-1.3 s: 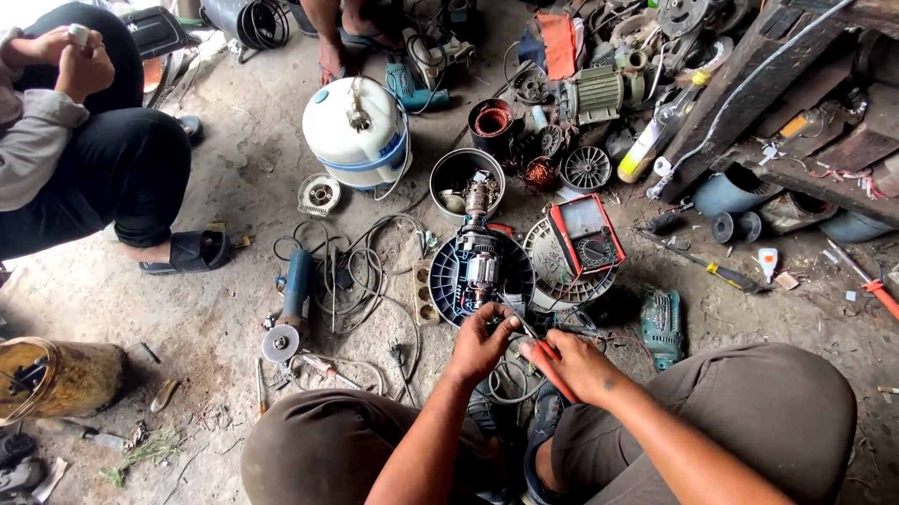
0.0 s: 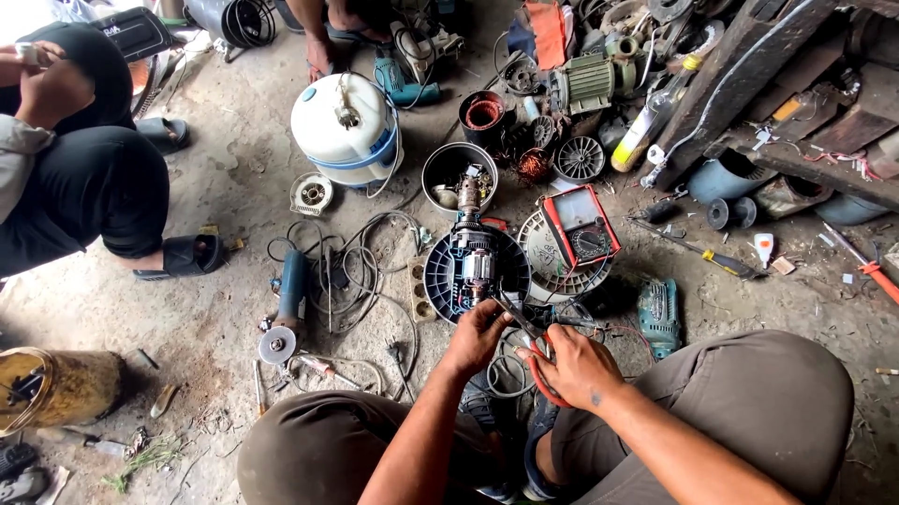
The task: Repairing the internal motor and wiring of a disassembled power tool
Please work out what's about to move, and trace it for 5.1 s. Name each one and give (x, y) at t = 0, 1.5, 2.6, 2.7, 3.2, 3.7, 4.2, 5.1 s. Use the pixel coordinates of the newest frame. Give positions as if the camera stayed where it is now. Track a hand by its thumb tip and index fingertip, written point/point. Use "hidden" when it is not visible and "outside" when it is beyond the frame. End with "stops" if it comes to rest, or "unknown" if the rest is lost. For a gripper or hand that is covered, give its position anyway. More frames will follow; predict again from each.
red-handled needle-nose pliers: (535, 351) (547, 361) (785, 341) (807, 339) stops
grey drill power cord: (508, 379) (507, 376) (508, 383) (513, 372) (524, 369) (522, 365) stops
left hand: (515, 319)/(513, 325) (518, 321)/(513, 324) (512, 322)/(510, 320) (511, 317)/(507, 315) (507, 309)/(509, 297) (511, 326)/(522, 299) (513, 332)/(520, 284) (512, 333)/(519, 288)
right hand: (530, 357)/(553, 354) (536, 357)/(561, 368) (675, 290)/(679, 277) (584, 315)/(586, 298) (517, 328)/(522, 324) (529, 326)/(528, 317) stops

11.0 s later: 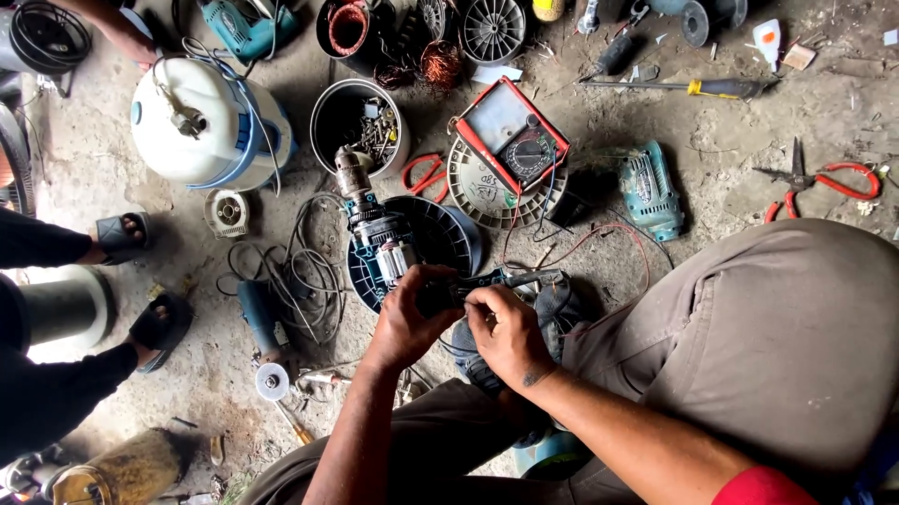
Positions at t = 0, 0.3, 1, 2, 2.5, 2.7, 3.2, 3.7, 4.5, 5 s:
opened electric drill with exposed motor: (391, 251) (391, 253) (390, 256) (393, 254) (392, 252) (391, 255) (394, 254) (393, 253) (395, 230) (402, 224)
grey drill power cord: hidden hidden (478, 336) (486, 335) (486, 332) (483, 335) (480, 336) (475, 337) (479, 324) (493, 310)
left hand: (465, 316)/(450, 275) (463, 313)/(454, 273) (461, 313)/(456, 272) (462, 318)/(458, 274) (462, 317)/(457, 274) (461, 316)/(456, 273) (464, 317)/(457, 273) (465, 317)/(457, 273) (439, 301)/(442, 290) (458, 288)/(457, 274)
right hand: (470, 302)/(470, 301) (476, 296)/(473, 304) (470, 299)/(463, 300) (476, 292)/(460, 296) (473, 294)/(465, 294) (471, 293)/(466, 291) (472, 296)/(471, 293) (470, 298)/(467, 294) (459, 290)/(443, 252) (448, 292)/(435, 254)

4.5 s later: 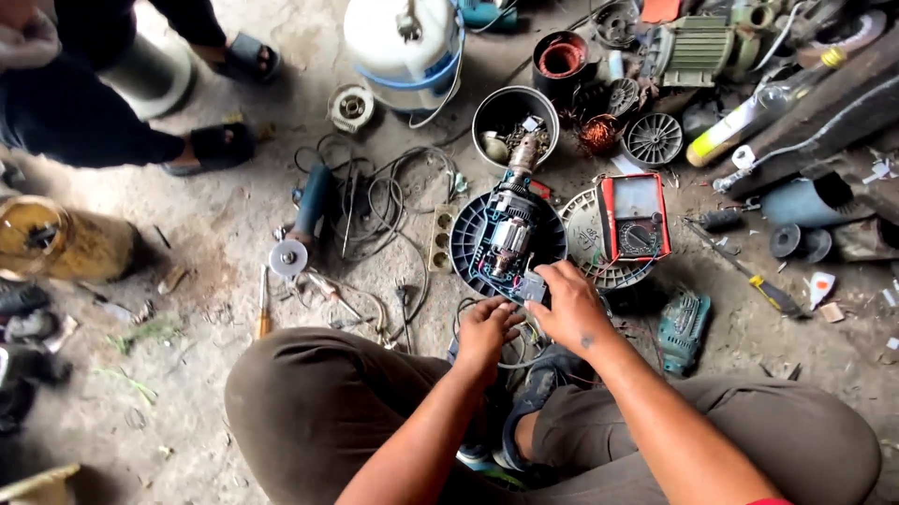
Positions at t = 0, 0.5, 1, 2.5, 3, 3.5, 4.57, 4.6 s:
grey drill power cord: (520, 348) (537, 344) (535, 344) (530, 343) hidden hidden hidden hidden
left hand: (502, 308)/(502, 302) (521, 308)/(523, 297) (514, 302)/(527, 300) (511, 293)/(528, 312) (506, 297)/(525, 312) (509, 303)/(527, 306) (522, 303)/(530, 302) (522, 303)/(530, 302)

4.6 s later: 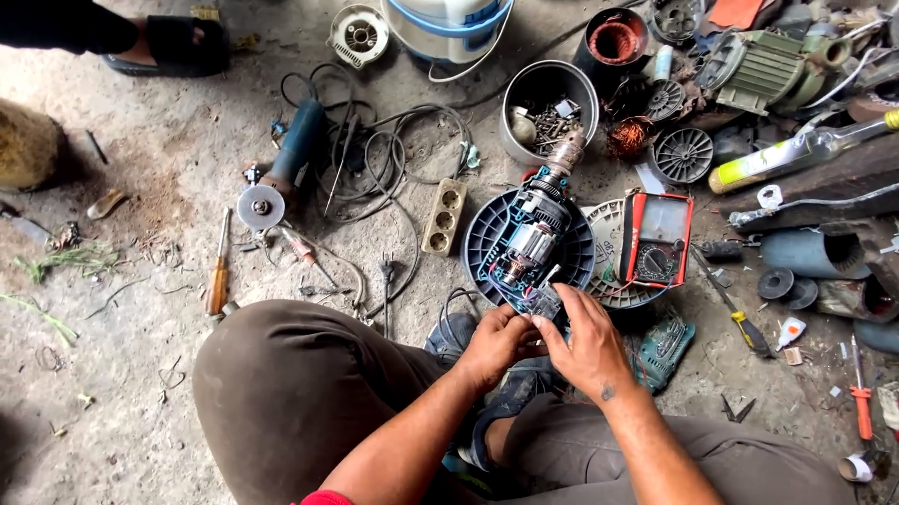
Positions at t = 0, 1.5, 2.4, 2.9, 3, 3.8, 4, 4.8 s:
left hand: (531, 313)/(539, 312) (532, 307)/(534, 315) (530, 307)/(538, 313) (532, 320)/(538, 320) (533, 322)/(539, 322) (539, 325)/(544, 317) (517, 300)/(536, 309) (509, 297)/(532, 308)
right hand: (537, 320)/(555, 285) (548, 334)/(552, 283) (551, 344)/(559, 320) (545, 327)/(554, 286) (545, 326)/(555, 287) (539, 328)/(553, 293) (552, 333)/(550, 288) (553, 331)/(545, 286)

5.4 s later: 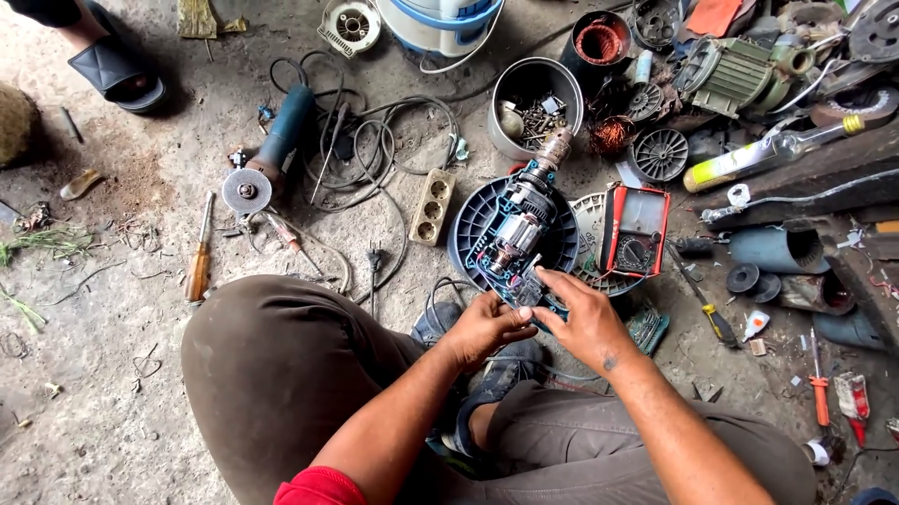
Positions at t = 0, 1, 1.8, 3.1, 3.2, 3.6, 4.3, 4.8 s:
right hand: (537, 313)/(536, 270) (537, 312)/(529, 293) (534, 309)/(509, 283) (528, 312)/(512, 288) (528, 315)/(512, 290) (515, 315)/(518, 288) (515, 318)/(519, 292) (515, 321)/(524, 295)

